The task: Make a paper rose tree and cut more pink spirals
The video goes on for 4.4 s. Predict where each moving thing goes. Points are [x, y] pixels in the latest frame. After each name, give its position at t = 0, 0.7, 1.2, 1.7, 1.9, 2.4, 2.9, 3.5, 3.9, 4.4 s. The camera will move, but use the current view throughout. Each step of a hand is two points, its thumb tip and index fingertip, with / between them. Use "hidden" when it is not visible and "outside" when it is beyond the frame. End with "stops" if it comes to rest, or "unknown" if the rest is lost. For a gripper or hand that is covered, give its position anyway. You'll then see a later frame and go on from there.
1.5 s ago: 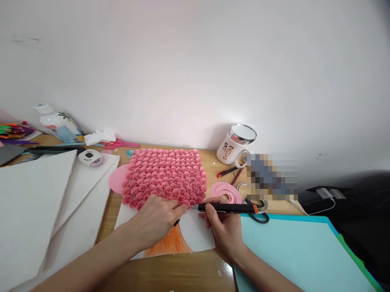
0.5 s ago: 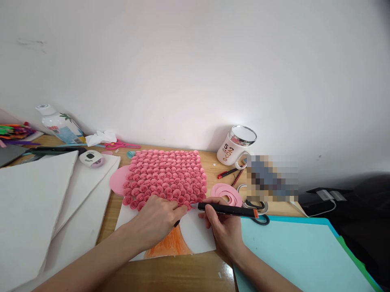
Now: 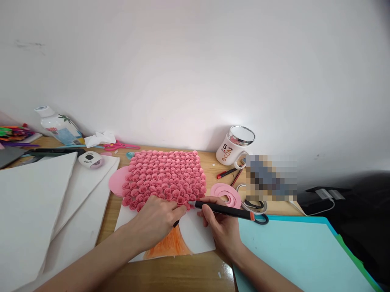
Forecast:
black marker with orange end: [222, 209] [221, 211] [220, 212] [221, 212] [220, 212] [224, 211] [222, 212] [231, 216] [211, 276] outside
black marker cap: [175, 224] [175, 224] [170, 215] [174, 213] [174, 211] [174, 211] [173, 212] [166, 198] [127, 200] [109, 200]
left hand: [173, 209]/[182, 213] [173, 209]/[181, 214] [169, 203]/[178, 207] [166, 205]/[180, 211] [171, 204]/[180, 214] [171, 203]/[181, 212] [169, 203]/[179, 213] [172, 196]/[174, 194] [139, 192]/[141, 194] [119, 200]/[118, 192]
right hand: [203, 205]/[201, 203] [202, 205]/[199, 203] [201, 207]/[198, 204] [202, 208]/[199, 207] [201, 208]/[198, 207] [203, 209]/[201, 210] [203, 209]/[201, 209] [207, 211]/[205, 206] [190, 257]/[175, 254] outside

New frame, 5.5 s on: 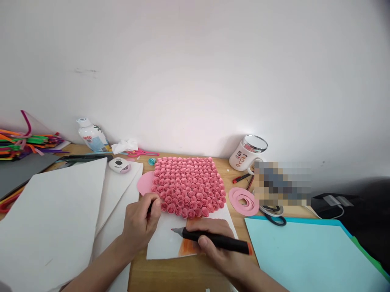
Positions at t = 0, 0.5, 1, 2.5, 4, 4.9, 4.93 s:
black marker with orange end: [213, 239] [205, 263] [196, 256] [204, 244] [221, 227] [224, 238] [226, 238]
black marker cap: [150, 207] [145, 207] [145, 207] [157, 204] [169, 215] [184, 232] [184, 232]
left hand: [156, 200]/[160, 206] [150, 199]/[155, 205] [151, 199]/[156, 204] [165, 202]/[166, 201] [179, 222]/[177, 213] [185, 237]/[187, 239] [186, 237]/[190, 234]
right hand: [197, 242]/[187, 236] [188, 270]/[175, 260] [179, 260]/[174, 251] [190, 242]/[185, 246] [206, 223]/[207, 221] [198, 242]/[206, 236] [200, 241]/[207, 234]

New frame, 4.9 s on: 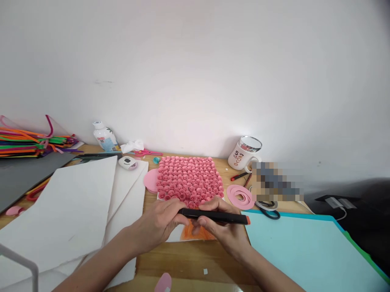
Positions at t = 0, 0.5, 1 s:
black marker with orange end: [218, 217] [263, 228] [257, 235]
black marker cap: [185, 213] [245, 195] [245, 201]
paper rose tree picture: [191, 195] [191, 195] [196, 184]
left hand: [186, 216]/[189, 216] [157, 219]/[151, 223] [167, 232]/[160, 225]
right hand: [197, 218]/[203, 215] [240, 209]/[244, 216] [234, 218]/[237, 215]

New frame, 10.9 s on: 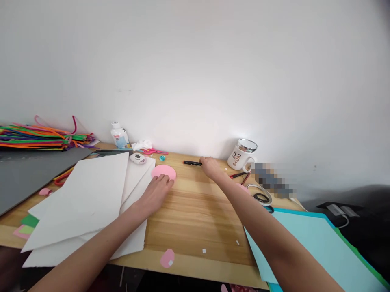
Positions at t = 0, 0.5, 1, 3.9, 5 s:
black marker with orange end: [196, 164] [189, 156] stops
black marker cap: [186, 162] [177, 156] stops
stack of pink paper circles: [164, 173] [166, 174] [168, 173] [202, 197] [192, 182]
left hand: [162, 190]/[172, 187] [156, 183]/[165, 181] [164, 183]/[167, 179] unknown
right hand: [197, 164]/[198, 160] [202, 192]/[197, 189] [202, 278]/[188, 269] [203, 200]/[203, 187] [200, 188]/[195, 174]

